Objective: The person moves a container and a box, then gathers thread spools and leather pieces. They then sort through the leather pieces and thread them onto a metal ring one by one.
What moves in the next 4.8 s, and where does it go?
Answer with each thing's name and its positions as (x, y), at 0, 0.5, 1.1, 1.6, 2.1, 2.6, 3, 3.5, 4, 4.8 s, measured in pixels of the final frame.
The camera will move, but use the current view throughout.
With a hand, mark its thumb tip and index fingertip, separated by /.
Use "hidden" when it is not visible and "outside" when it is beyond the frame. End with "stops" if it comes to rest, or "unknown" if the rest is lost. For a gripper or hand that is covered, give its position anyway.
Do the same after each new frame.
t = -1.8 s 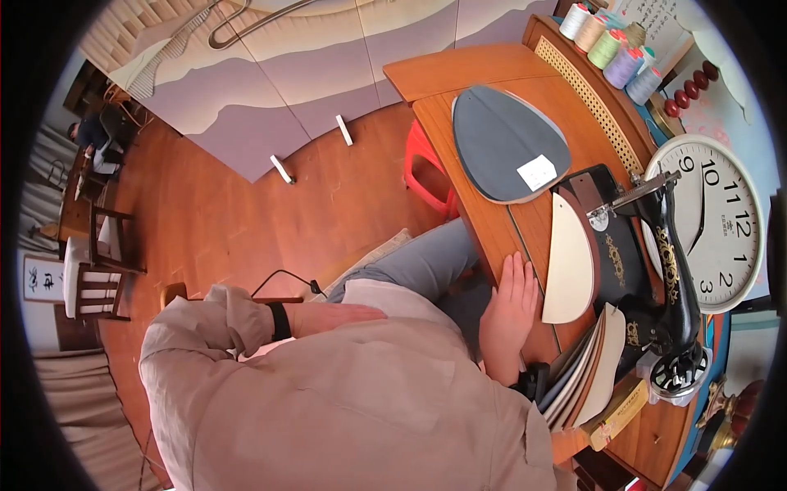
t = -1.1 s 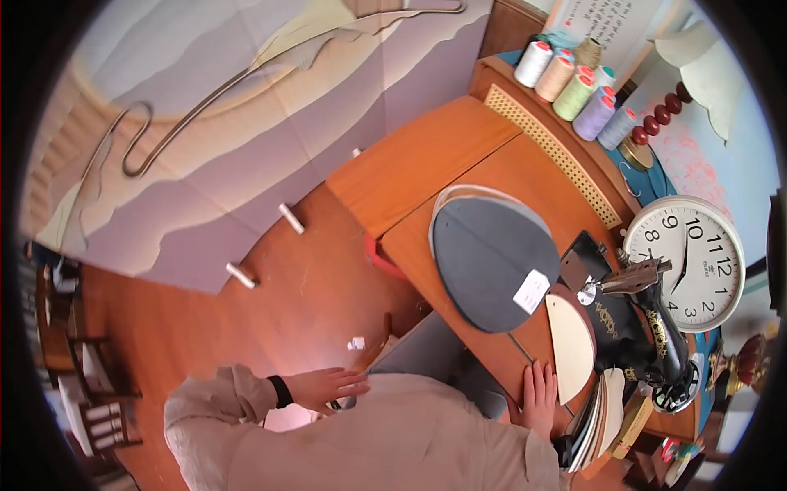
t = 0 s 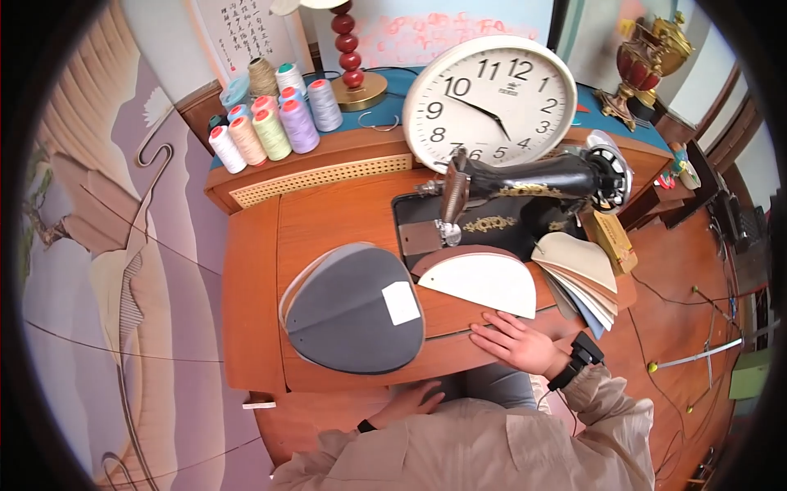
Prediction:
left hand: (441, 398)/(439, 383) (497, 387)/(493, 371) (546, 385)/(548, 366) (522, 389)/(523, 375) (425, 344)/(399, 311) (416, 335)/(386, 301) (416, 335)/(387, 301) (453, 333)/(436, 305) (495, 325)/(485, 297) (499, 335)/(490, 300)
right hand: (500, 360)/(474, 336) (496, 365)/(482, 342) (641, 435)/(650, 426) outside (554, 365)/(551, 361) (520, 285)/(522, 267) (524, 285)/(524, 265) (528, 295)/(528, 269) (530, 296)/(531, 267) (511, 289)/(520, 263)

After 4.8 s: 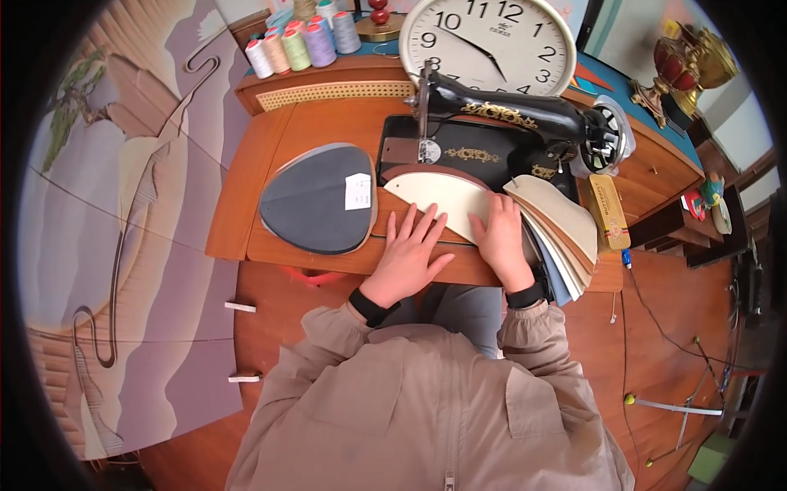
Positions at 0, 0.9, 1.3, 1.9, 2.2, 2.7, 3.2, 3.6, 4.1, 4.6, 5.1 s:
cream leather piece with pale pink back: (444, 200) (441, 218) (422, 221) (329, 190) (324, 192) (315, 172) stops
brown leather piece with ochre back: (428, 169) (428, 169) (434, 178) (444, 191) (448, 192) (442, 213) (439, 212) (446, 213) (404, 265) (336, 187) (399, 224)
left hand: (447, 256)/(444, 215) (388, 207)/(397, 203) (372, 212)/(365, 181) (282, 198)/(269, 168) (361, 222)/(350, 183) (365, 236)/(352, 188) (342, 233)/(344, 189) (360, 233)/(350, 213) (360, 219)/(358, 201) (281, 178)/(283, 165) (347, 228)/(345, 200)
right hand: (475, 218)/(489, 193) (466, 272)/(465, 263) (456, 299)/(450, 289) (448, 235)/(449, 211) (461, 231)/(466, 222) (473, 232)/(491, 209) (472, 233)/(483, 218) (483, 234)/(491, 228) (444, 310)/(435, 305) (379, 219)/(369, 208) (455, 261)/(447, 252)

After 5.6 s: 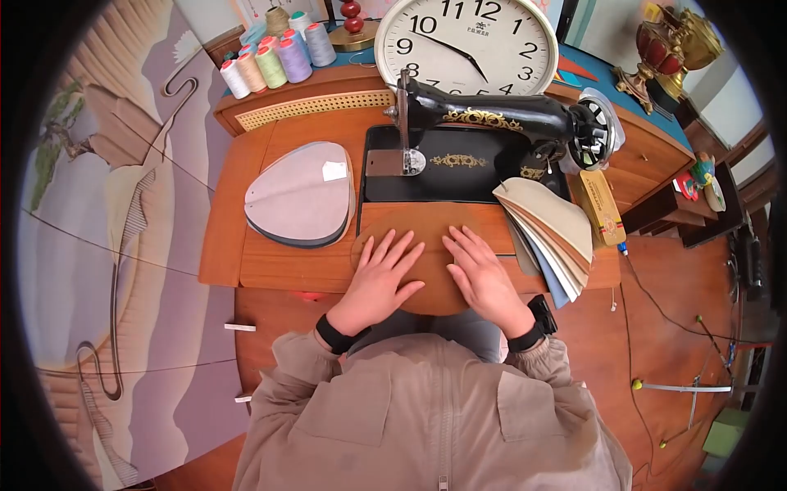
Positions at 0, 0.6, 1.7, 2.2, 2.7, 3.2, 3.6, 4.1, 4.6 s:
brown leather piece with ochre back: (429, 258) (433, 250) (396, 250) (401, 261) (425, 294) (457, 284) (461, 285) (444, 277) (410, 216)
left hand: (418, 283)/(420, 244) (423, 273)/(424, 233) (403, 300)/(398, 256) (375, 294)/(366, 283) (379, 270)/(389, 265) (400, 271)/(394, 256) (408, 268)/(402, 241) (385, 257)/(381, 234) (360, 234)/(353, 210)
right hand: (452, 271)/(450, 242) (456, 255)/(464, 216) (445, 303)/(445, 264) (462, 306)/(450, 291) (474, 335)/(463, 328) (497, 270)/(499, 262) (504, 293)/(519, 279) (490, 296)/(486, 295) (490, 244)/(498, 226)

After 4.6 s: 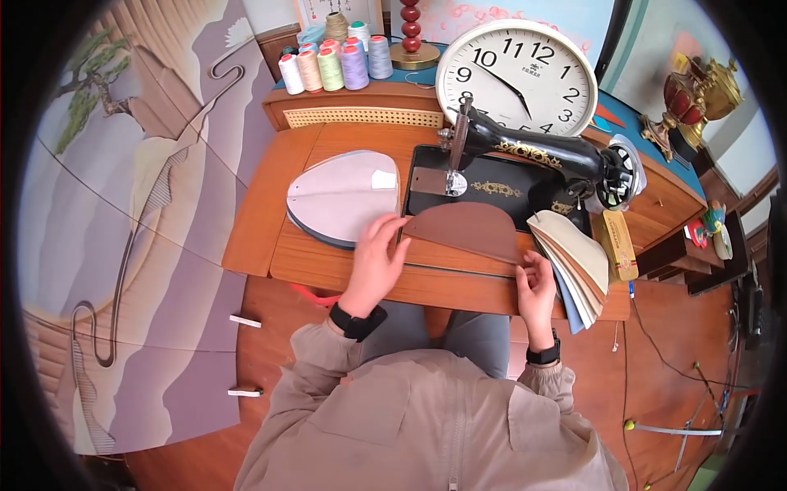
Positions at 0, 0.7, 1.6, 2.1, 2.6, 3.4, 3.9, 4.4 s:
cream leather piece with pale pink back: (344, 194) (344, 192) (442, 279) (450, 279) (458, 277) (472, 227) stops
slate gray leather piece: (326, 239) (326, 239) (326, 239) (326, 239) (326, 239) (326, 239) (326, 239) (339, 201)
left hand: (404, 243)/(402, 219) (361, 235)/(361, 227) (405, 302)/(388, 271) (411, 287)/(395, 261) (414, 279)/(412, 266) (418, 228)/(424, 211) (366, 243)/(358, 225) (359, 235)/(352, 229)
right hand: (518, 269)/(528, 253) (516, 272)/(519, 262) (479, 300)/(480, 295) (485, 290)/(501, 268) (494, 288)/(513, 262) (513, 259)/(514, 247) (511, 263)/(514, 254) (511, 264)/(514, 255)

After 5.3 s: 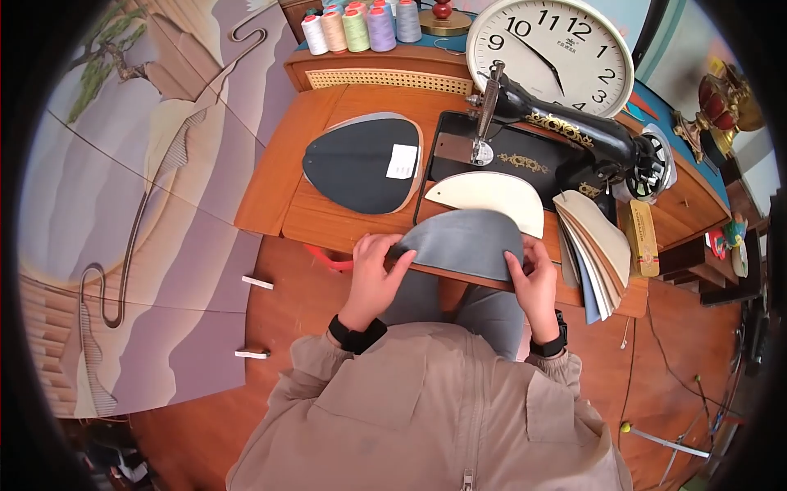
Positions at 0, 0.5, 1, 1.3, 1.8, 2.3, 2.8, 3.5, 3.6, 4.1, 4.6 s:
slate gray leather piece: (461, 243) (465, 245) (492, 208) (496, 203) (486, 184) stops
black leather piece: (362, 166) (362, 166) (362, 166) (362, 166) (362, 166) (360, 163) (354, 158) (426, 250) (435, 257) (459, 241) (486, 224)
left hand: (407, 254)/(403, 242) (418, 252)/(405, 240) (443, 203)/(443, 192) (442, 193)/(452, 185) (394, 209)/(389, 182) (375, 212)/(383, 187) (366, 190)/(363, 184) (456, 302)/(455, 289) (445, 306)/(441, 274) (416, 249)/(401, 229) (436, 215)/(432, 203)
right hand: (509, 258)/(517, 245) (503, 264)/(522, 237) (538, 234)/(540, 224) (543, 234)/(544, 224) (542, 237)/(542, 231) (538, 239)/(537, 233) (539, 237)/(537, 232) (492, 300)/(478, 282) (497, 299)/(486, 285) (501, 257)/(517, 234) (513, 253)/(534, 228)

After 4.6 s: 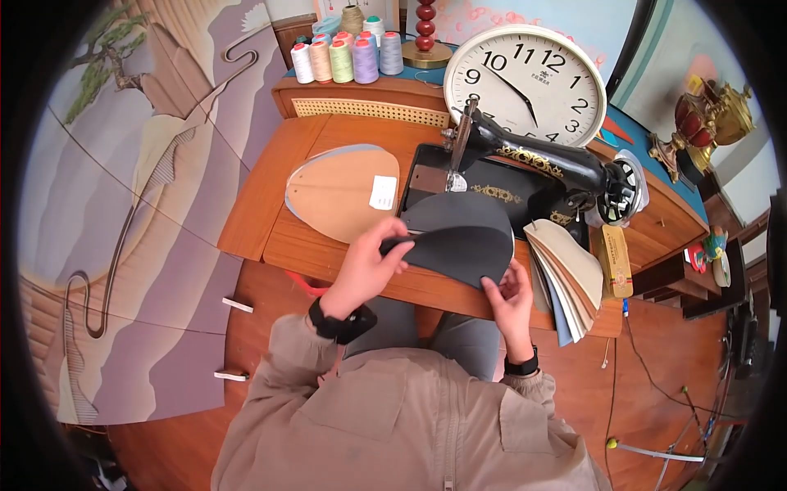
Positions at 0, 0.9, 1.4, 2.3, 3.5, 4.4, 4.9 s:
black leather piece: (455, 254) (465, 221) stops
taupe leather piece with tan back: (343, 194) (343, 194) (340, 189) (428, 276) (470, 211) (457, 212) (457, 212)
light blue leather piece: (348, 149) (348, 149) (348, 149) (348, 149) (348, 149) (348, 149) (341, 190)
left hand: (408, 246)/(404, 234) (397, 229)/(394, 206) (359, 235)/(356, 229) (392, 307)/(388, 286) (421, 210)/(421, 203) (366, 232)/(361, 213) (356, 228)/(354, 217)
right hand: (484, 281)/(504, 256) (510, 269)/(518, 253) (508, 269)/(512, 256) (472, 302)/(472, 294) (504, 282)/(519, 263) (499, 283)/(511, 266) unknown

